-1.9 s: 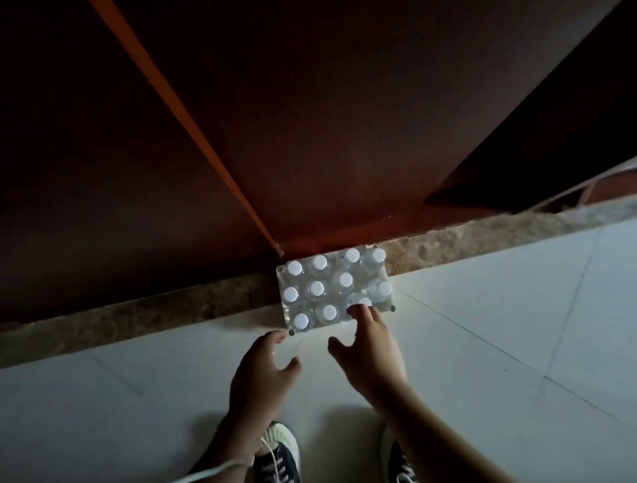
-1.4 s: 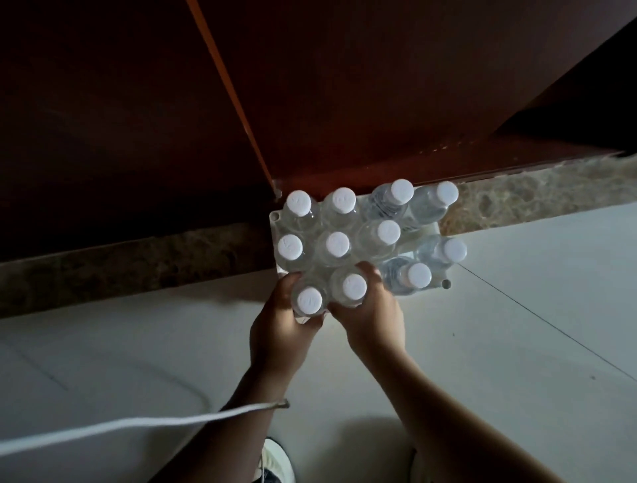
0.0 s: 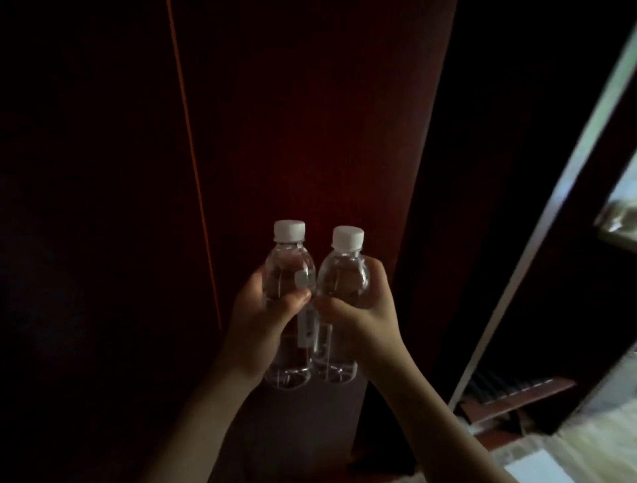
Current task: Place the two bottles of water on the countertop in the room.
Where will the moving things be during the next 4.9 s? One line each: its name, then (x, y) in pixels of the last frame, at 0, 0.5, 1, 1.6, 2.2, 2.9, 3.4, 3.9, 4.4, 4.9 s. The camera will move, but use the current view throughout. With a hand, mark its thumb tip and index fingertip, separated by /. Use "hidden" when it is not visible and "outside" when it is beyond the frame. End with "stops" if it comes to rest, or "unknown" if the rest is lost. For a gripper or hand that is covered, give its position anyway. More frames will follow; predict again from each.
clear water bottle with white cap: (290, 305) (538, 305) hidden outside outside outside outside outside outside outside
clear water bottle with white cap: (341, 305) outside hidden hidden outside outside outside outside outside outside
left hand: (310, 294)/(313, 269) outside/(588, 235) unknown
right hand: (318, 305)/(337, 267) (598, 326)/outside unknown

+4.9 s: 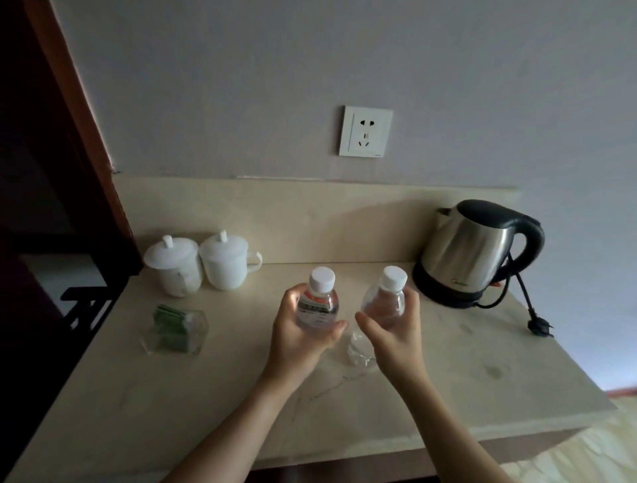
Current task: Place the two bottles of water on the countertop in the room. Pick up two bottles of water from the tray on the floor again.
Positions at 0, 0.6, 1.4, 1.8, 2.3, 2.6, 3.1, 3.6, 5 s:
clear water bottle with white cap: (317, 310) (318, 306) (328, 261) (328, 249) (329, 240) (326, 238) (334, 237) hidden hidden
clear water bottle with white cap: (378, 317) (377, 316) (368, 265) (363, 254) (357, 242) (354, 240) (362, 237) hidden hidden
left hand: (341, 326)/(320, 294) (337, 339)/(310, 322) (329, 292)/(319, 268) (330, 282)/(319, 259) (329, 273)/(317, 250) (326, 270)/(315, 249) (329, 281)/(313, 260) unknown
right hand: (357, 318)/(383, 290) (360, 358)/(370, 334) (352, 298)/(365, 278) (349, 286)/(361, 274) (342, 270)/(356, 260) (340, 268)/(354, 258) (358, 265)/(376, 255) outside unknown

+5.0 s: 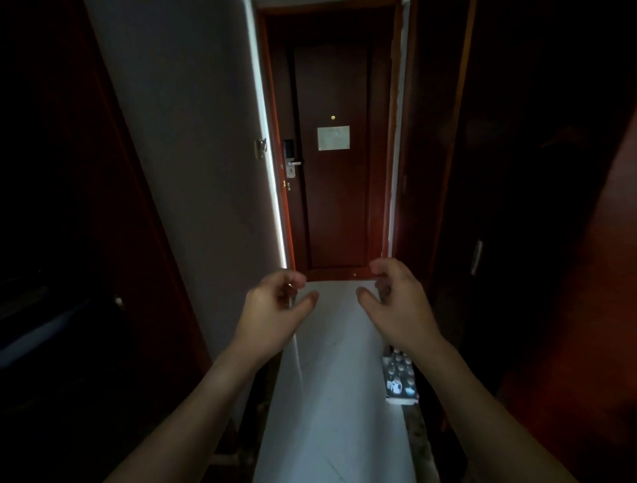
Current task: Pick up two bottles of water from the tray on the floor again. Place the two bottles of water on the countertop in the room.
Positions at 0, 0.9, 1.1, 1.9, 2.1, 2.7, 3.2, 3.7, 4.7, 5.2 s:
clear water bottle with white cap: hidden (391, 376) (391, 376) (391, 376) (391, 376) (391, 376) (389, 381) (399, 335) (397, 164) (377, 165)
clear water bottle with white cap: hidden (396, 382) (396, 382) (396, 382) (396, 382) (396, 382) (396, 389) (404, 346) (407, 173) (366, 182)
left hand: (314, 294)/(307, 285) (330, 206)/(329, 201) (343, 207)/(342, 202) (397, 221)/(399, 216) (401, 235)/(404, 233) (390, 329)/(395, 332) (386, 383)/(394, 379) (396, 338)/(401, 336) (395, 163)/(404, 162) (366, 164)/(379, 162)
right hand: (359, 289)/(369, 264) (345, 200)/(350, 192) (358, 201)/(364, 195) (410, 211)/(418, 210) (416, 230)/(425, 230) (396, 342)/(403, 339) (388, 382)/(401, 386) (397, 341)/(407, 343) (402, 172)/(414, 161) (369, 174)/(376, 171)

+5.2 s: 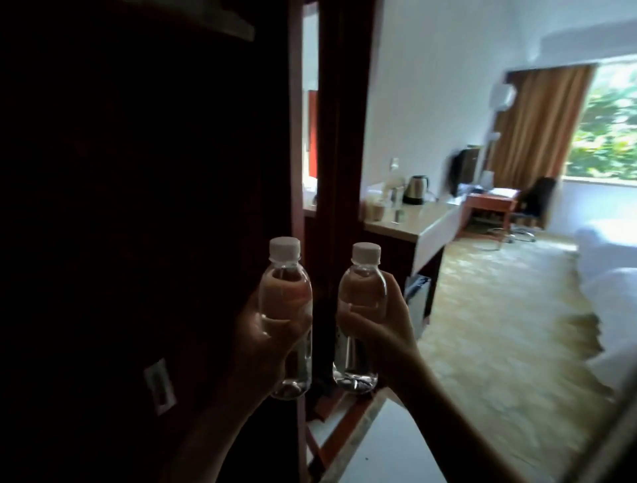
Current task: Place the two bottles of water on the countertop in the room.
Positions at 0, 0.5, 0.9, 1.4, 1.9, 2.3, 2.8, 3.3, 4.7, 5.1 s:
clear water bottle with white cap: (286, 319) (539, 269) (555, 242) (513, 199) (528, 192) (506, 183) (483, 176) (455, 183) (411, 197) (399, 197)
clear water bottle with white cap: (360, 318) (624, 284) (626, 263) (559, 210) (568, 195) (541, 183) (510, 173) (464, 182) (421, 197) (409, 196)
left hand: (317, 325)/(305, 294) (569, 271)/(549, 256) (575, 243)/(571, 234) (527, 199)/(521, 194) (537, 191)/(533, 189) (513, 182)/(506, 181) (490, 175)/(484, 175) (458, 185)/(450, 182) (414, 203)/(406, 202) (402, 203)/(394, 202)
right hand: (336, 321)/(351, 283) (586, 277)/(612, 255) (598, 255)/(624, 240) (547, 204)/(566, 198) (558, 191)/(570, 184) (533, 183)/(539, 175) (504, 175)/(508, 167) (461, 183)/(461, 176) (423, 203)/(422, 200) (413, 202)/(411, 200)

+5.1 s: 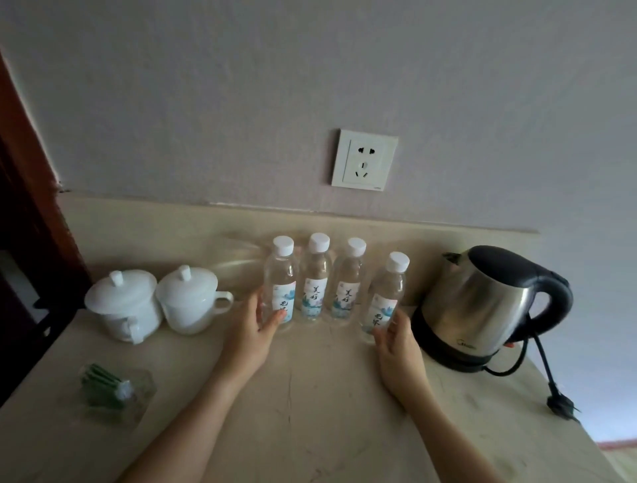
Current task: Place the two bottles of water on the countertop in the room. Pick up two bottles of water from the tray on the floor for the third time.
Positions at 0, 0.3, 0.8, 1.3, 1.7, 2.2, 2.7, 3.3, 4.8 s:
clear water bottle with white cap: (281, 284) (279, 278) (278, 278) (297, 295) (297, 295) hidden hidden hidden hidden
clear water bottle with white cap: (384, 298) (381, 286) (376, 280) (384, 293) (384, 293) hidden hidden hidden hidden
left hand: (285, 311)/(272, 290) (281, 306)/(271, 289) (280, 306)/(269, 285) (295, 329)/(288, 310) outside unknown
right hand: (376, 329)/(384, 314) (373, 317)/(381, 298) (371, 315)/(378, 293) (373, 332)/(394, 309) outside unknown

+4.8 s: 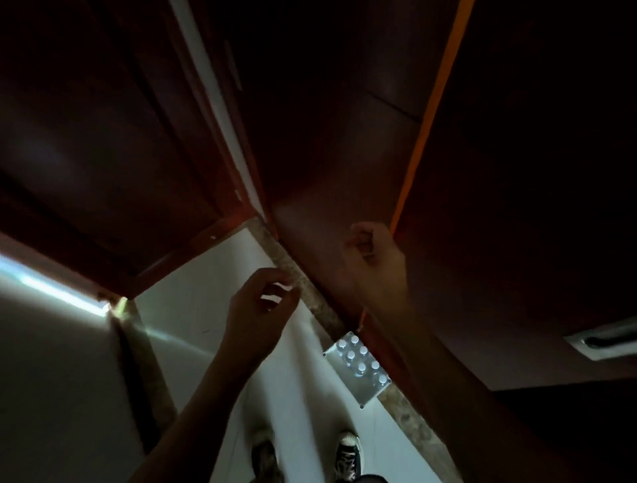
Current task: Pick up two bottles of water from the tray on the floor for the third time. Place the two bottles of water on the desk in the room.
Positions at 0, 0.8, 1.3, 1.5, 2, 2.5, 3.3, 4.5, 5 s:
clear water bottle with white cap: (350, 356) (350, 356) (350, 356) (350, 356) (352, 361) (370, 321) outside hidden hidden
clear water bottle with white cap: (361, 368) (361, 368) (361, 368) (361, 368) (361, 372) (389, 337) (579, 18) hidden hidden
left hand: (294, 290)/(293, 281) (342, 311)/(341, 306) (352, 362)/(356, 348) (354, 366)/(358, 348) (356, 369)/(355, 354) (374, 338)/(374, 318) outside unknown
right hand: (345, 240)/(351, 227) (382, 320)/(391, 311) (360, 366)/(371, 362) (355, 368)/(368, 364) (353, 368)/(365, 367) (371, 337)/(387, 336) outside unknown

